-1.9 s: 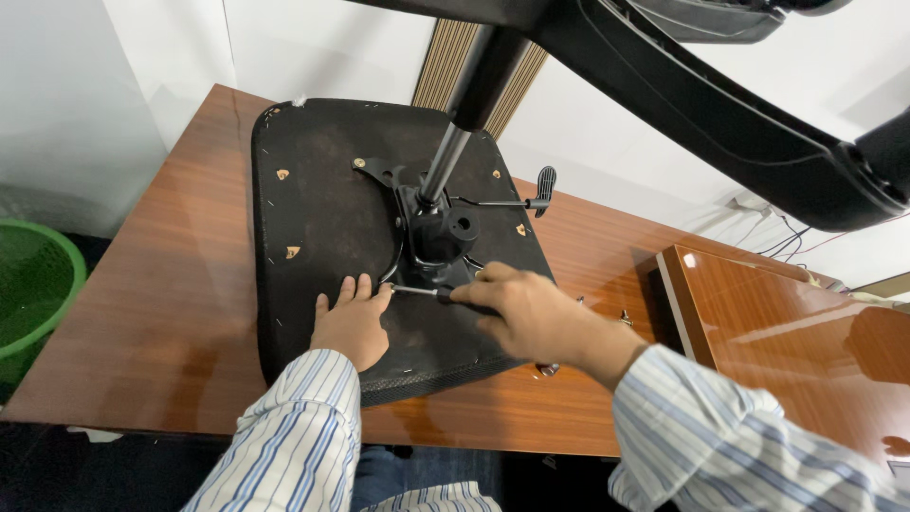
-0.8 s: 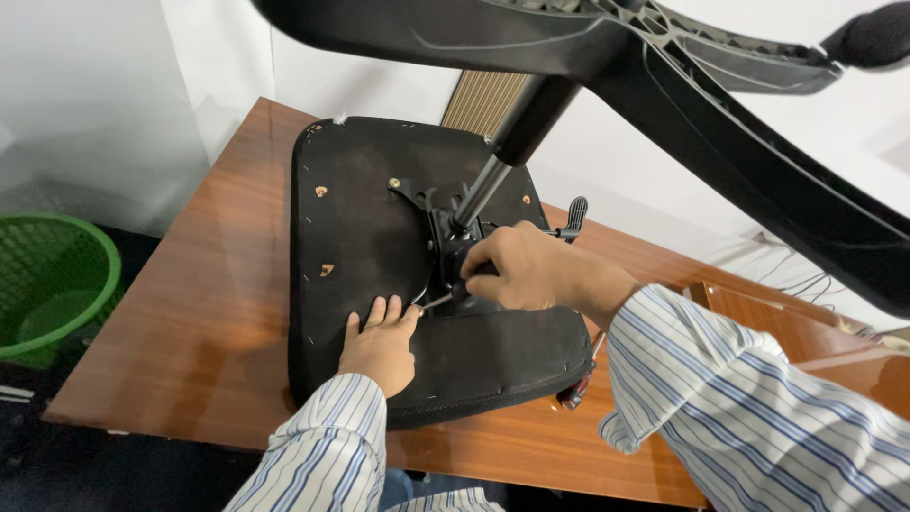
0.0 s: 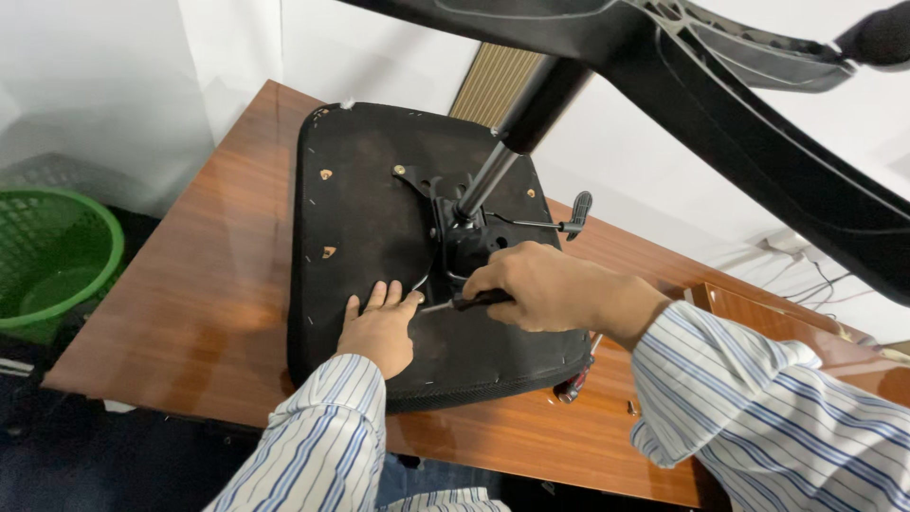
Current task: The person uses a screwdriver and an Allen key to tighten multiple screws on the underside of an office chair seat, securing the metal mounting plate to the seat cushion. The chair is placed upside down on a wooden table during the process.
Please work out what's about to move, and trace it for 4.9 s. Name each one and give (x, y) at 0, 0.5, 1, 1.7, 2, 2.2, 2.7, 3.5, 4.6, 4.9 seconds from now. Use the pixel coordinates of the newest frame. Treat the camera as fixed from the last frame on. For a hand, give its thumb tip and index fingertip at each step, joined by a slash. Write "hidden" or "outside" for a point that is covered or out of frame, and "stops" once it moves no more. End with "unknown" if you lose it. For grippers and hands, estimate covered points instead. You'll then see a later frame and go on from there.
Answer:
left hand: (404, 339)/(416, 294) (396, 330)/(414, 291) (395, 331)/(415, 293) (399, 330)/(414, 294) (397, 332)/(413, 294) (397, 332)/(412, 294) (402, 329)/(411, 305) (405, 315)/(414, 298) (406, 329)/(416, 293) (412, 329)/(420, 291)
right hand: (493, 315)/(470, 299) (502, 310)/(479, 287) (493, 301)/(475, 286) (488, 291)/(479, 281) (488, 312)/(465, 269) (495, 295)/(478, 274) (479, 310)/(485, 299) (493, 299)/(489, 288) stops

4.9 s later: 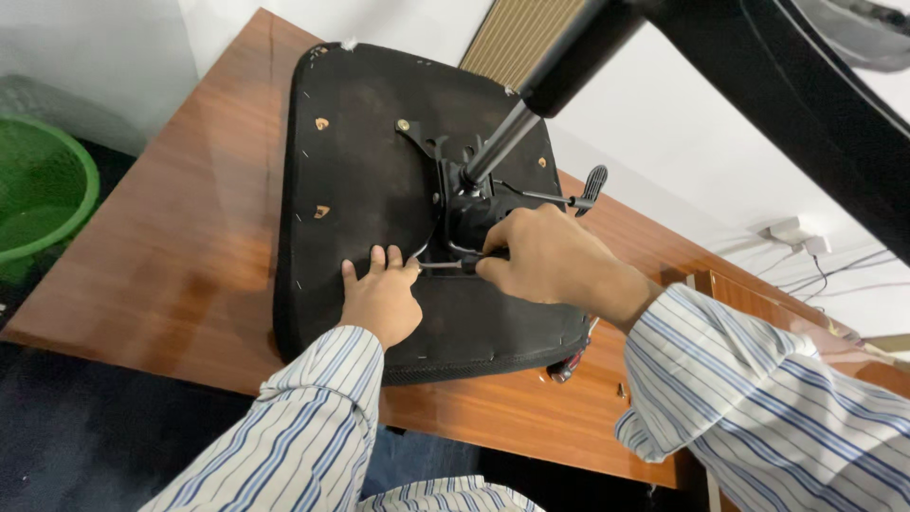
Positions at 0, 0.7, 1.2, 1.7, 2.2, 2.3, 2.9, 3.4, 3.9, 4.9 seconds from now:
right hand: (486, 267)/(489, 258) (492, 276)/(485, 261) (479, 269)/(487, 269) (495, 274)/(463, 257) (483, 275)/(482, 262) (484, 281)/(485, 270) (489, 272)/(480, 257) (494, 270)/(495, 262) (490, 266)/(476, 264) (489, 259)/(490, 245)

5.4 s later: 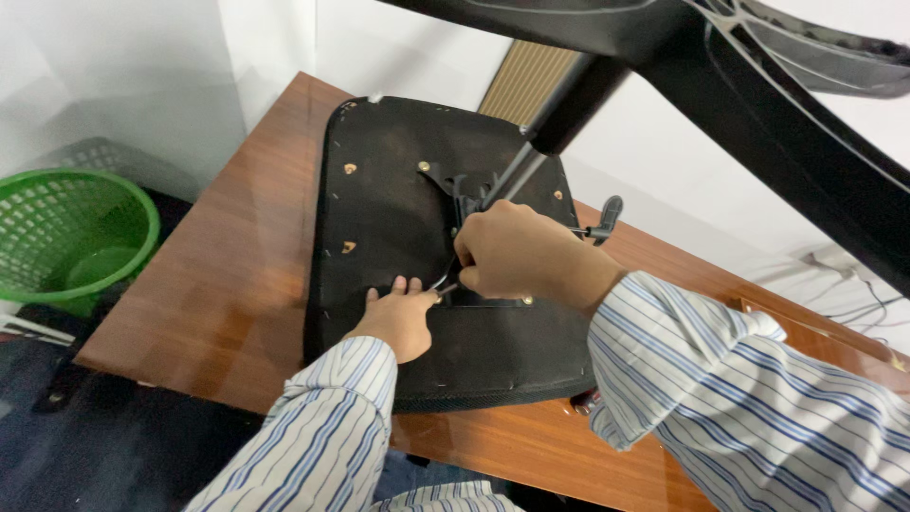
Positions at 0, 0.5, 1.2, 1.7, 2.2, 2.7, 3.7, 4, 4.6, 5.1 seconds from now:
black-handled screwdriver: (458, 284) (476, 275) (486, 287) (587, 360) (575, 330) (563, 312) stops
red and black screwdriver: (587, 401) (587, 401) (587, 401) (587, 401) (587, 401) (634, 378) (730, 369) (556, 319) (501, 301) (456, 261)
left hand: (410, 326)/(431, 291) (415, 320)/(433, 286) (415, 315)/(434, 287) (453, 336)/(433, 291) (444, 338)/(440, 295) (437, 342)/(440, 296) (470, 303)/(476, 304) (469, 297)/(489, 312) (465, 300)/(482, 321) (470, 294)/(485, 315)
right hand: (478, 274)/(482, 277) (487, 246)/(500, 261) (506, 294)/(501, 288) (582, 389)/(588, 374) (581, 362)/(583, 357) (573, 390)/(591, 370) (587, 345)/(568, 328) (523, 338)/(512, 320) (508, 333)/(503, 320) (507, 321)/(502, 314)

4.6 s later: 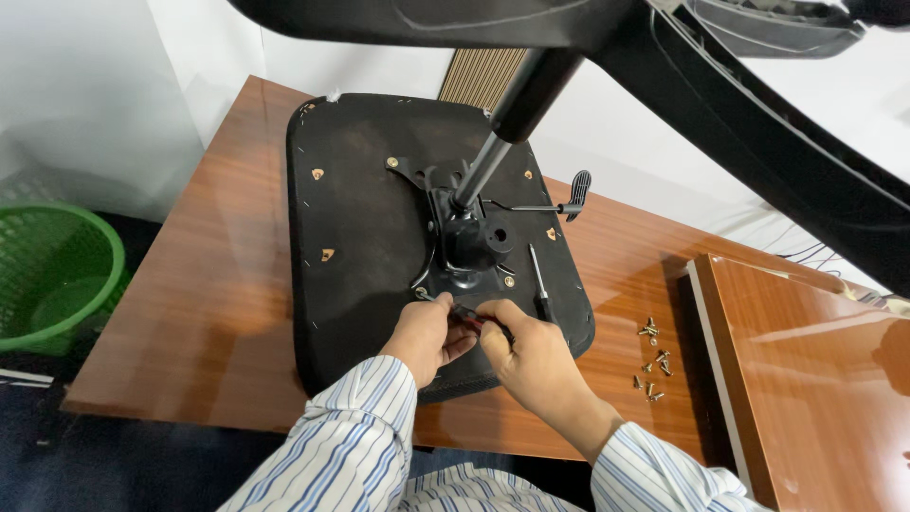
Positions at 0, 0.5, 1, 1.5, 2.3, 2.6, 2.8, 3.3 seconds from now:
red and black screwdriver: (469, 317) (435, 297) (424, 277) (398, 260) (411, 274) (404, 272) (408, 280) (409, 283)
left hand: (444, 294)/(464, 313) (448, 288)/(466, 308) (445, 286)/(464, 295) (420, 303)/(419, 300) (418, 308)/(425, 294) stops
right hand: (490, 326)/(483, 313) (487, 314)/(482, 307) (479, 294)/(479, 280) (472, 283)/(465, 266) (479, 290)/(462, 274) (465, 289)/(459, 278) (461, 275)/(466, 271) (467, 287)/(454, 276)

